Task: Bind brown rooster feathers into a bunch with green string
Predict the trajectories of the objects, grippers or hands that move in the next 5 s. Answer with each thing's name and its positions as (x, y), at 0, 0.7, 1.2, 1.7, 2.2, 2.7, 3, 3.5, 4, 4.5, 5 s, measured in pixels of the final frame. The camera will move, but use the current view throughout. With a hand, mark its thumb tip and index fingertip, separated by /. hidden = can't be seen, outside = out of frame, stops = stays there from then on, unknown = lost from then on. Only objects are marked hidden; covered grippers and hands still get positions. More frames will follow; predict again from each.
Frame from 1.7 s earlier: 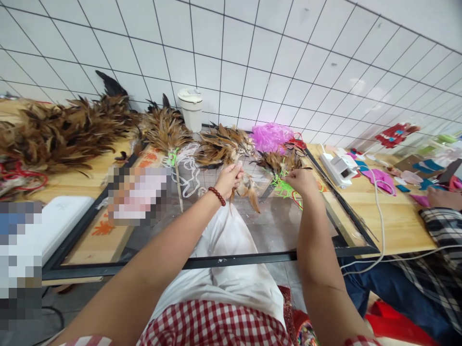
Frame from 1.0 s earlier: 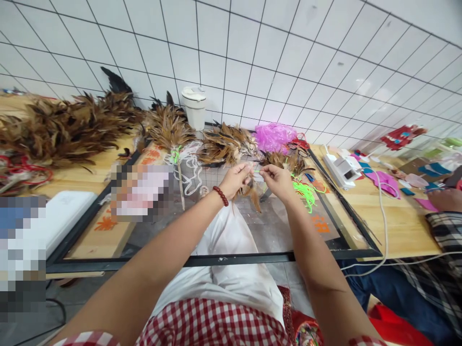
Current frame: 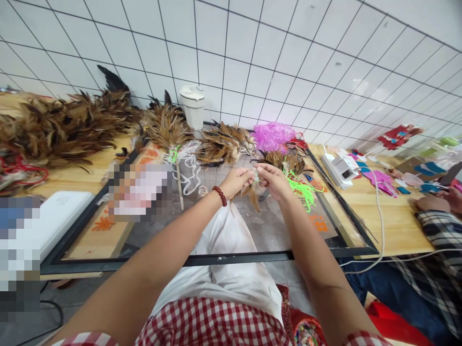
left hand: (258, 171)/(253, 180) (252, 169)/(250, 177) (257, 173)/(254, 181) (251, 171)/(252, 178) (254, 178)/(250, 184) (265, 183)/(258, 189) (248, 175)/(248, 183) (254, 171)/(252, 181) (244, 163)/(241, 173) (252, 168)/(249, 170) (260, 180)/(252, 186)
right hand: (258, 170)/(254, 168) (261, 174)/(258, 173) (259, 175)/(255, 176) (264, 173)/(260, 173) (261, 174)/(253, 172) (261, 179)/(256, 184) (255, 182)/(254, 184) (262, 167)/(259, 167) (247, 173)/(248, 175) (257, 166)/(258, 171) (257, 171)/(257, 172)

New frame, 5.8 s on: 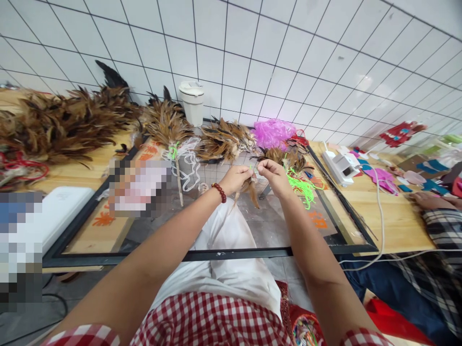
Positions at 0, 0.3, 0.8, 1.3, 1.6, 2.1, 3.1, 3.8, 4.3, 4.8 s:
brown rooster feather: (253, 194) (253, 194) (253, 194) (253, 194) (253, 194) (253, 194) (253, 194) (253, 194) (251, 193) (243, 188)
left hand: (257, 171)/(252, 180) (253, 169)/(249, 174) (247, 167)/(251, 166) (247, 165)/(251, 166) (249, 167)/(251, 169) (244, 160)/(246, 162) (249, 174)/(256, 169) (240, 164)/(244, 162) (240, 168)/(244, 166) (243, 169)/(246, 167)
right hand: (256, 167)/(258, 171) (250, 176)/(254, 172) (251, 174)/(250, 173) (251, 168)/(248, 165) (256, 169)/(257, 171) (252, 178)/(253, 180) (275, 173)/(276, 177) (259, 175)/(252, 173) (261, 176)/(253, 179) (256, 178)/(253, 180)

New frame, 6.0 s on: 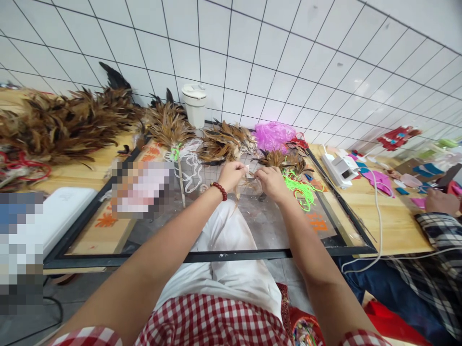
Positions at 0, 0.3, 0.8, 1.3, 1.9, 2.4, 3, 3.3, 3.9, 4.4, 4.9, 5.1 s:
wooden stick with feather bunch: (240, 182) (243, 182) (243, 182) (244, 184) (244, 182) (240, 179) (243, 181) (244, 182) (246, 181) (248, 183) (234, 170) (237, 174)
left hand: (249, 170)/(247, 173) (254, 173)/(252, 176) (251, 172)/(249, 176) (258, 174)/(254, 177) (253, 170)/(252, 173) (245, 162)/(244, 167) (251, 165)/(250, 169) (255, 168)/(253, 172) (257, 171)/(255, 174) (262, 175)/(258, 178) (237, 159)/(238, 161) (242, 162)/(242, 164)
right hand: (257, 178)/(254, 177) (254, 177)/(251, 177) (260, 172)/(258, 164) (258, 170)/(258, 163) (257, 173)/(250, 164) (271, 181)/(263, 177) (256, 173)/(255, 173) (250, 174)/(253, 175) (257, 169)/(257, 170) (256, 170)/(256, 173) (258, 174)/(255, 175) (258, 170)/(256, 169)

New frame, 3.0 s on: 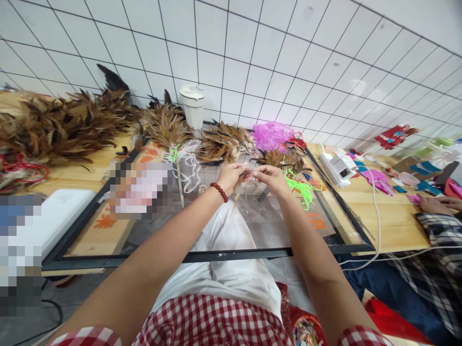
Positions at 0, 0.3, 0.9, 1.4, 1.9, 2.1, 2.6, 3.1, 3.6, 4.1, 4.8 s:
wooden stick with feather bunch: (241, 181) (242, 182) (245, 181) (247, 183) (232, 170) (235, 174) (232, 172) (240, 177) stops
left hand: (250, 164)/(248, 169) (253, 168)/(251, 172) (256, 171)/(254, 174) (260, 174)/(257, 178) (235, 159)/(236, 161) (240, 162)/(241, 164) (239, 162)/(237, 164) (246, 161)/(242, 163) (249, 163)/(247, 166) (244, 162)/(244, 165) (247, 167)/(246, 171)
right hand: (254, 173)/(254, 173) (248, 174)/(251, 175) (255, 169)/(255, 169) (254, 169)/(254, 173) (256, 174)/(253, 175) (257, 170)/(254, 169) (250, 171)/(250, 175) (243, 171)/(243, 173) (248, 164)/(246, 165) (249, 171)/(247, 169) (249, 177)/(245, 180)

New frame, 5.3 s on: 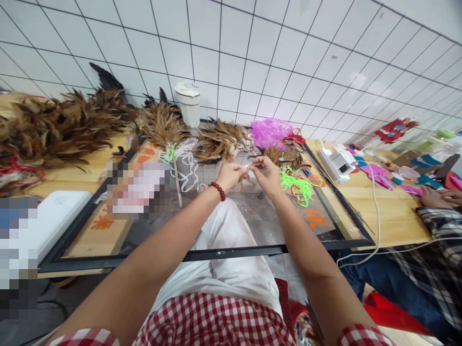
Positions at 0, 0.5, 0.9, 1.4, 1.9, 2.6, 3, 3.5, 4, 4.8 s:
left hand: (249, 169)/(249, 173) (251, 172)/(249, 177) (240, 163)/(241, 166) (246, 163)/(245, 168) (247, 162)/(245, 165) (252, 170)/(248, 176) (256, 171)/(254, 176) (252, 166)/(247, 174) (251, 169)/(248, 176) (248, 165)/(248, 172)
right hand: (252, 168)/(252, 162) (251, 168)/(247, 168) (250, 177)/(250, 179) (249, 165)/(250, 168) (243, 170)/(244, 174) (250, 168)/(248, 162) (251, 169)/(252, 171) (251, 168)/(244, 161) (249, 173)/(242, 165) (258, 162)/(256, 166)

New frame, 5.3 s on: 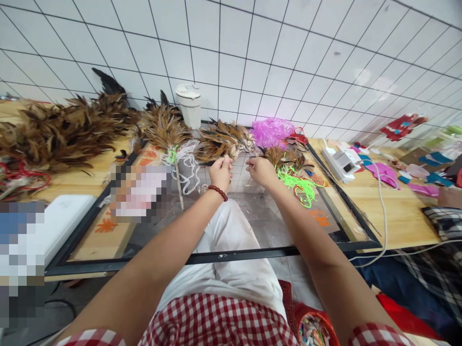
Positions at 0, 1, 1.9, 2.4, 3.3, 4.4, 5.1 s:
wooden stick with feather bunch: (229, 167) (224, 165) (225, 166) (228, 166) (233, 166) (240, 168) (243, 173)
brown rooster feather: hidden hidden (238, 166) (240, 167) (245, 170) (245, 171) (245, 174)
right hand: (248, 168)/(244, 165) (245, 154)/(239, 154) (246, 174)/(232, 173) (237, 158)/(234, 156) (257, 167)/(246, 162) (252, 166)/(248, 162) (251, 163)/(255, 156)

